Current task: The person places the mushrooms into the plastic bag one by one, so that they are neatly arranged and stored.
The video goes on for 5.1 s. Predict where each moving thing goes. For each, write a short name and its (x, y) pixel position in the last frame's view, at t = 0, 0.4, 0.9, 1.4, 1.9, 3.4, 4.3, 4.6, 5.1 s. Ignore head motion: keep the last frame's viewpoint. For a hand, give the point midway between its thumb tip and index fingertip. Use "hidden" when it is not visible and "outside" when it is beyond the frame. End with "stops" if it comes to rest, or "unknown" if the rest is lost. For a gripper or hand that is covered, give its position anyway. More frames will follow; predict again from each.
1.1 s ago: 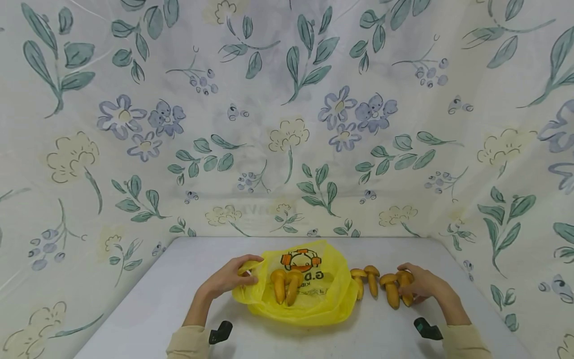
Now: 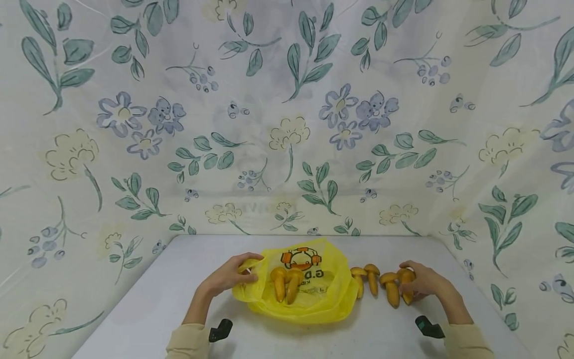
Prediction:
orange-brown mushroom: (407, 285) (407, 282) (407, 276) (402, 275) (397, 275) (387, 271) (359, 267) (353, 266) (341, 262)
right hand: (384, 277) (386, 274) (385, 270) (380, 268) (375, 268) (363, 264) (336, 261) (330, 259) (319, 255)

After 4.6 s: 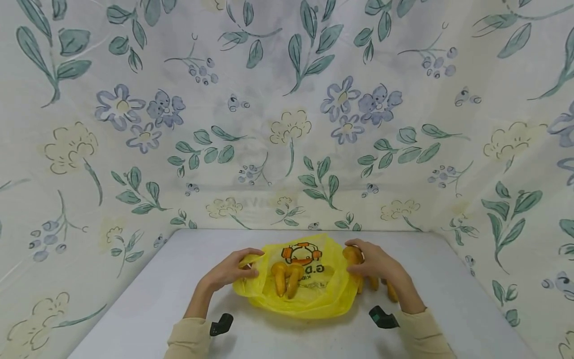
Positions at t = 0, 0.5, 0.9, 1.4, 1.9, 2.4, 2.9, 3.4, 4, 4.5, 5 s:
orange-brown mushroom: (353, 262) (341, 258) (333, 257) (328, 261) (323, 267) (317, 268) (314, 270) (312, 274) (313, 276) (313, 279) (312, 280)
right hand: (330, 254) (319, 251) (311, 251) (307, 255) (300, 259) (295, 260) (292, 262) (291, 266) (291, 269) stops

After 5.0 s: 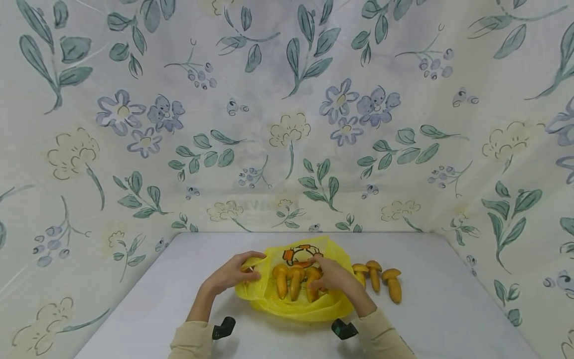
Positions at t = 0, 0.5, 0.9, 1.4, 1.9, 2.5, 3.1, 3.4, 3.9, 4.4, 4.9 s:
right hand: (293, 273) (294, 270) (293, 269) (304, 263) (315, 262) (334, 261) (340, 261) (344, 260) (352, 261) (361, 262) (366, 266)

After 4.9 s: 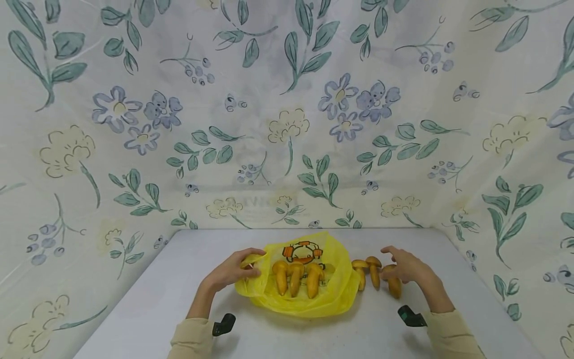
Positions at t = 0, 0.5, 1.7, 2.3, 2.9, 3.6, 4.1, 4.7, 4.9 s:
orange-brown mushroom: (394, 283) (394, 283) (395, 282) (395, 282) (394, 281) (395, 276) (394, 270) (393, 265) (392, 264)
right hand: (366, 263) (369, 265) (372, 274) (372, 275) (372, 274) (373, 269) (373, 263) (372, 258) (371, 257)

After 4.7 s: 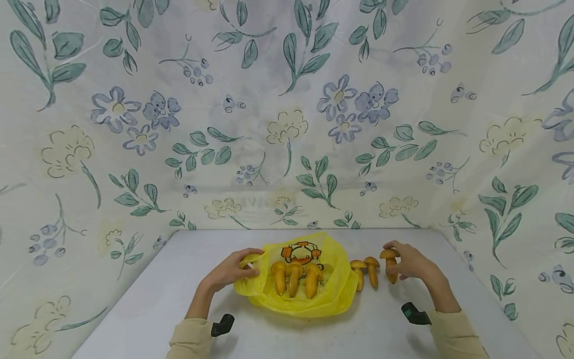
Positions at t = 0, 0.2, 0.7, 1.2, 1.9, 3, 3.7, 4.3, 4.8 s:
orange-brown mushroom: (391, 265) (390, 264) (389, 263) (387, 262) (375, 263) (345, 257) (331, 256) (321, 261) (326, 269)
right hand: (370, 259) (369, 258) (367, 257) (366, 255) (355, 258) (325, 250) (312, 250) (301, 254) (307, 261)

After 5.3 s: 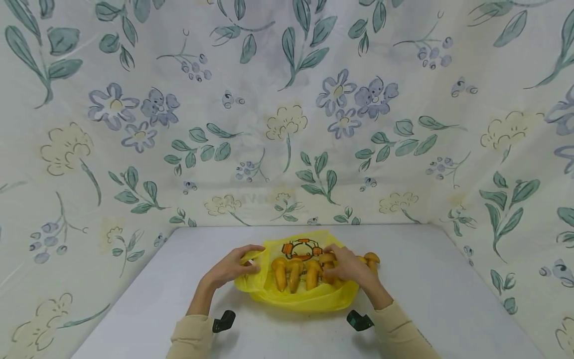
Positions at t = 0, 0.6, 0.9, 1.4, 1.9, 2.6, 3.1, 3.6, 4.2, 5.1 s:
right hand: (309, 261) (309, 264) (310, 263) (312, 259) (315, 253) (324, 248) (330, 250) (343, 253) (348, 253) (351, 259)

